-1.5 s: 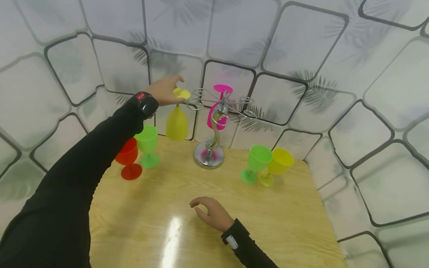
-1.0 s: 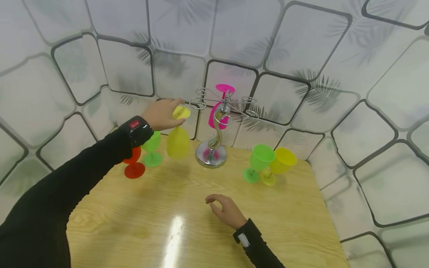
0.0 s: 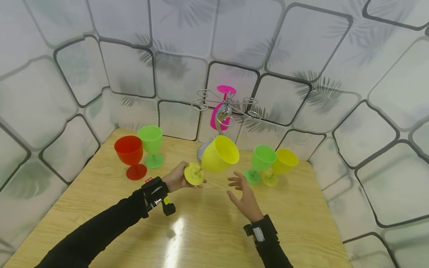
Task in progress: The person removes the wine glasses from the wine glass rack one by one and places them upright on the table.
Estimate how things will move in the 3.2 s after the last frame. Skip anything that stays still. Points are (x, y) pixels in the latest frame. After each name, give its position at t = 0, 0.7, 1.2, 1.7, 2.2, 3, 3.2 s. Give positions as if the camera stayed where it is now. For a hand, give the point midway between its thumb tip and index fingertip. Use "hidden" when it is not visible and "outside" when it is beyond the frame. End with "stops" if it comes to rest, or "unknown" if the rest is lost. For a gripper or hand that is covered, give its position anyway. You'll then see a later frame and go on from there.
yellow plastic wine glass: (216, 158) (222, 172) (215, 181) (187, 173) (152, 162) (144, 159) (144, 159)
left hand: (197, 167) (200, 169) (215, 176) (189, 164) (152, 154) (181, 158) (206, 173)
right hand: (229, 181) (232, 168) (221, 176) (219, 179) (225, 181) (244, 153) (243, 113)

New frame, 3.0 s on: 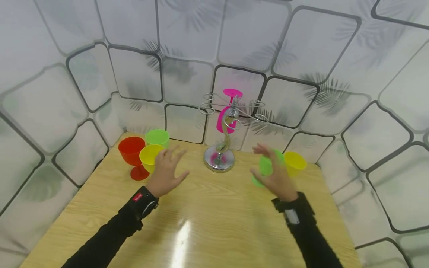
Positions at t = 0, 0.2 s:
left hand: (189, 161) (214, 177)
right hand: (252, 156) (250, 116)

